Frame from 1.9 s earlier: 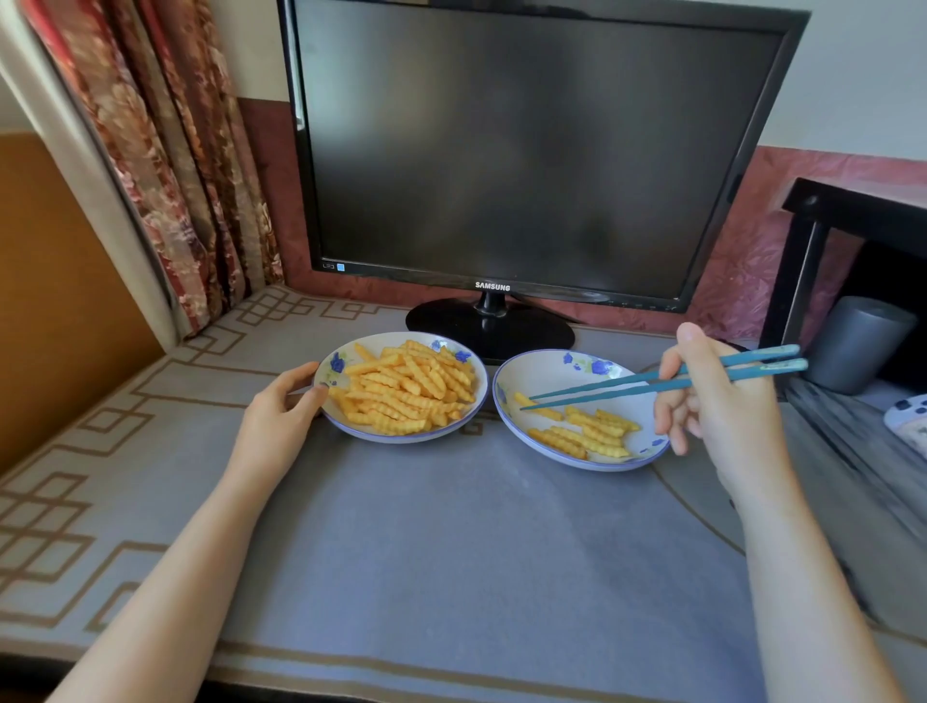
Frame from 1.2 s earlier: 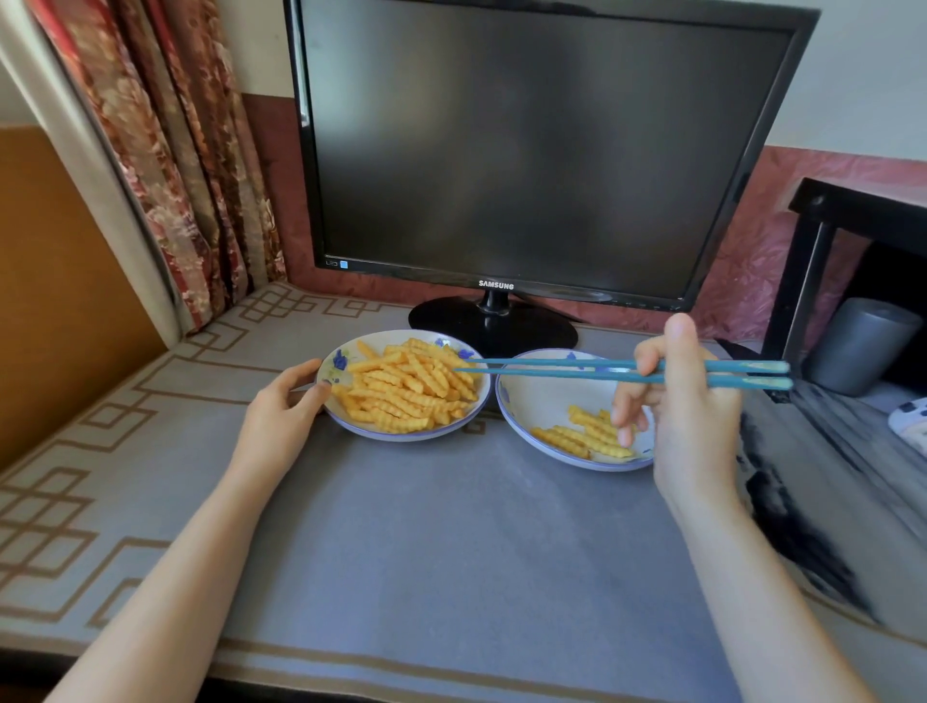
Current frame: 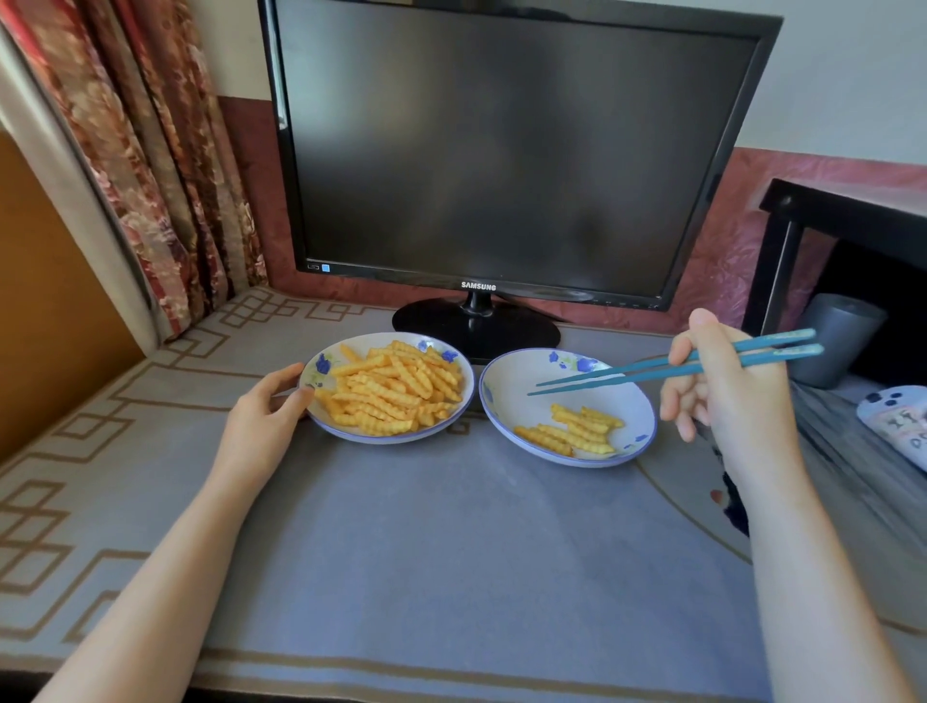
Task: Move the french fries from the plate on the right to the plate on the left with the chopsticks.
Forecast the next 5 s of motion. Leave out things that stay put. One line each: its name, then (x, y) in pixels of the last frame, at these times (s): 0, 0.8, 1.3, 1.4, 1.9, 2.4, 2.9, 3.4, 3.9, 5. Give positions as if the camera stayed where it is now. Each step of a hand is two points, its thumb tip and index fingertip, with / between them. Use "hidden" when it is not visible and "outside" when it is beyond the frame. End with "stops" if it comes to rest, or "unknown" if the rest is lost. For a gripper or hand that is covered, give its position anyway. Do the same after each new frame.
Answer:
pair of blue chopsticks: (676, 365) (686, 386) (690, 387) (683, 390) (659, 391) (643, 371) (504, 335) (635, 345) (653, 378) (512, 334)
crinkle-cut french fry: (579, 419) (555, 408) (541, 405) (539, 403) (528, 400) (498, 379) (407, 350) (407, 349) (407, 349) hidden
crinkle-cut french fry: hidden hidden hidden hidden hidden (532, 397) (532, 397) (532, 397) (532, 396) (409, 348)
right hand: (699, 314)/(681, 361) (718, 331)/(690, 382) (717, 332)/(695, 382) (706, 334)/(684, 387) (674, 339)/(660, 390) (686, 316)/(654, 369) (531, 284)/(510, 333) (662, 292)/(639, 340) (678, 321)/(657, 377) (533, 288)/(517, 336)

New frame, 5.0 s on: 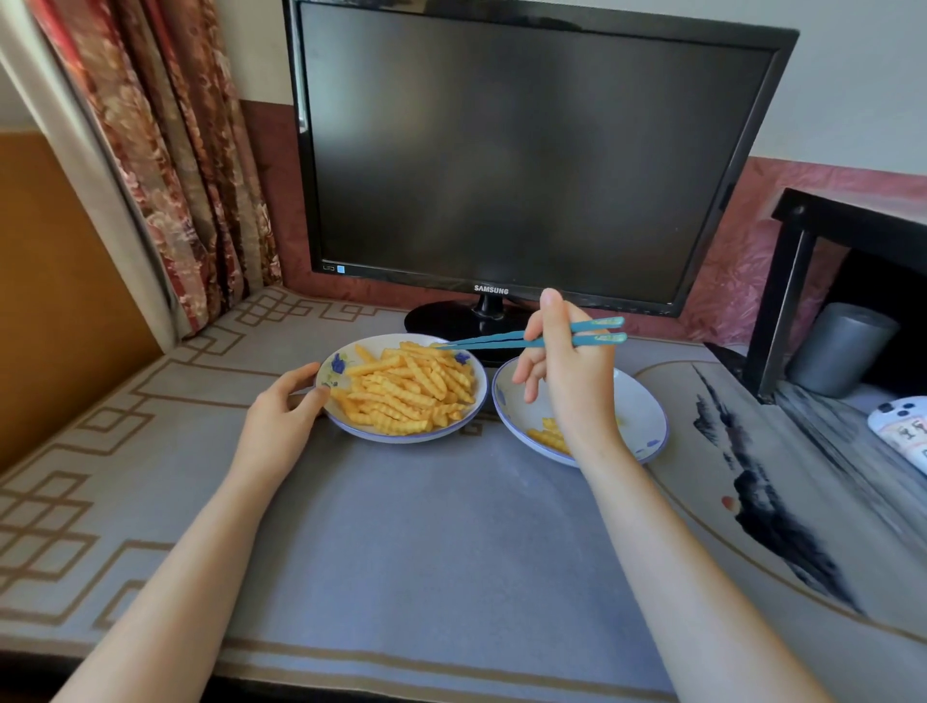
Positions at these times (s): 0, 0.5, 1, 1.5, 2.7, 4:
pair of blue chopsticks: (529, 338) (675, 357) (733, 404) (647, 374) (697, 386) (648, 396)
short crinkle-cut french fry: (606, 416) (606, 416) (611, 415) (500, 369) hidden hidden
short crinkle-cut french fry: (550, 423) (550, 423) (550, 423) (550, 423) (550, 423) (490, 383)
right hand: (551, 293)/(534, 340) (702, 305)/(677, 352) (760, 351)/(733, 402) (692, 322)/(660, 373) (739, 336)/(713, 377) (704, 352)/(672, 398)

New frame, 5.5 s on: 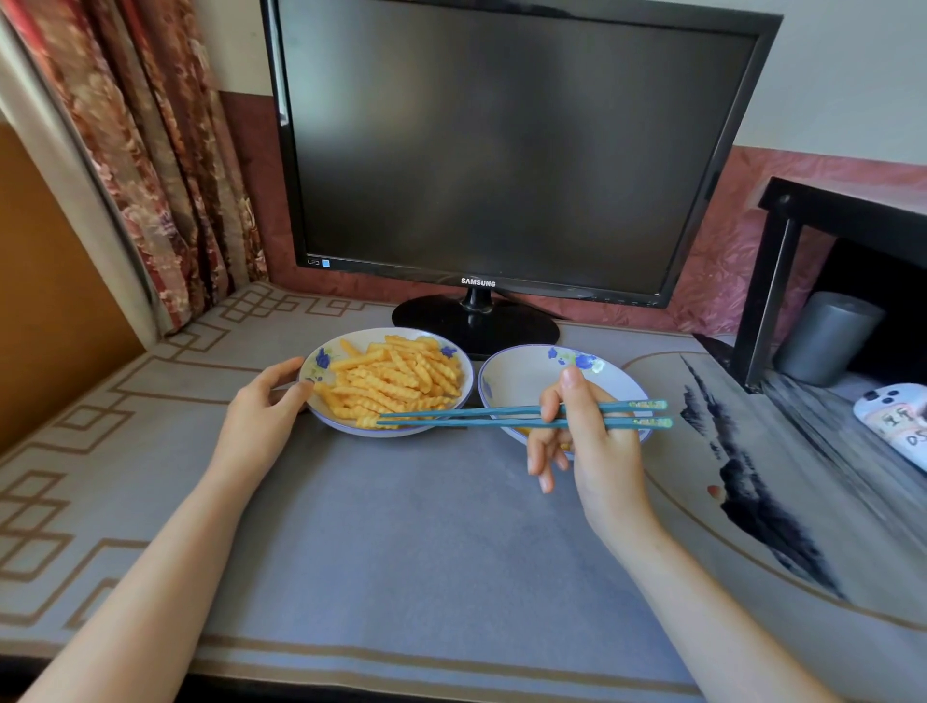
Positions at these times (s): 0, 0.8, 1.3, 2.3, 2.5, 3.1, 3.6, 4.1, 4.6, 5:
pair of blue chopsticks: (524, 416) (700, 391) (688, 402) (490, 383) (497, 392) (647, 370) (751, 416) (711, 390) (499, 312) (466, 324)
crinkle-cut french fry: (548, 436) (548, 436) (542, 425) (377, 422) stops
long pale crinkle-cut french fry: (586, 434) (586, 434) (586, 434) (586, 434) (586, 434) (586, 434) (586, 431) (542, 384) (381, 332) (359, 359)
right hand: (569, 370)/(547, 421) (737, 333)/(715, 381) (723, 343)/(701, 399) (515, 336)/(496, 388) (528, 341)/(510, 393) (688, 315)/(661, 362) (787, 360)/(761, 408) (770, 335)/(728, 384) (533, 258)/(508, 311) (486, 272)/(470, 324)

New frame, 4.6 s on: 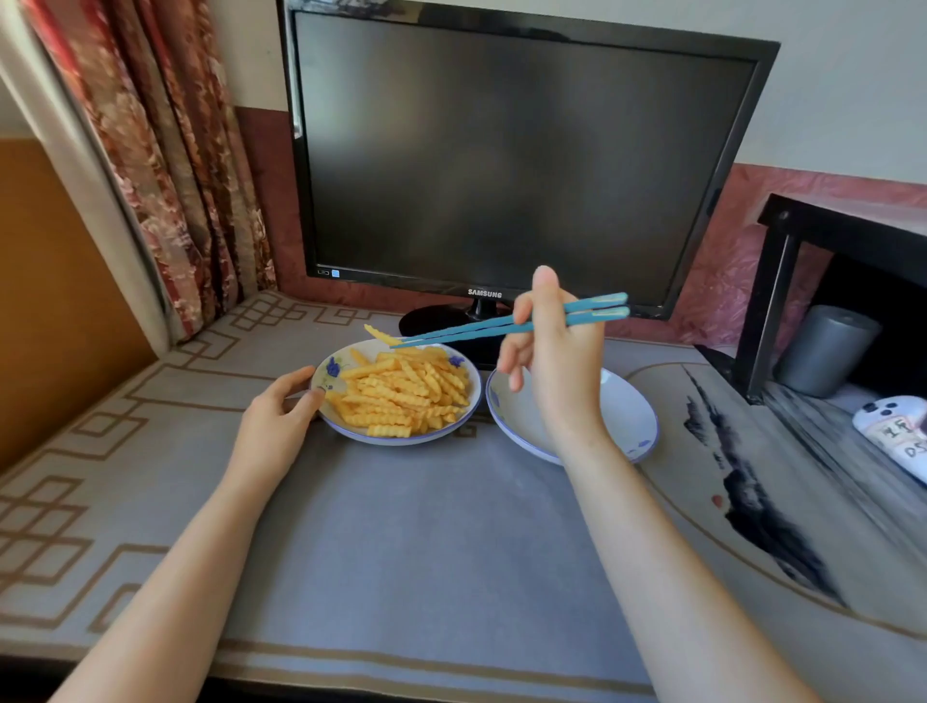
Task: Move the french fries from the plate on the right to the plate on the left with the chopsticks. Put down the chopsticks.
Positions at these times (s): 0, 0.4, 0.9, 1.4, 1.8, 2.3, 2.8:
pair of blue chopsticks: (511, 325) (479, 336) (580, 363) (692, 398) (705, 403) (692, 422) (729, 516)
long pale crinkle-cut french fry: (394, 342) (370, 369) (370, 369) hidden hidden hidden hidden
left hand: (318, 391)/(321, 371) (318, 392)/(320, 373) (314, 390)/(314, 368) (297, 333)/(316, 313) (636, 414)/(641, 436) (677, 394)/(678, 406) (730, 496)/(733, 497)
right hand: (544, 273)/(520, 324) (498, 286)/(483, 336) (617, 320)/(590, 364) (745, 361)/(707, 401) (759, 369)/(714, 405) (715, 461)/(731, 426) (754, 568)/(762, 555)

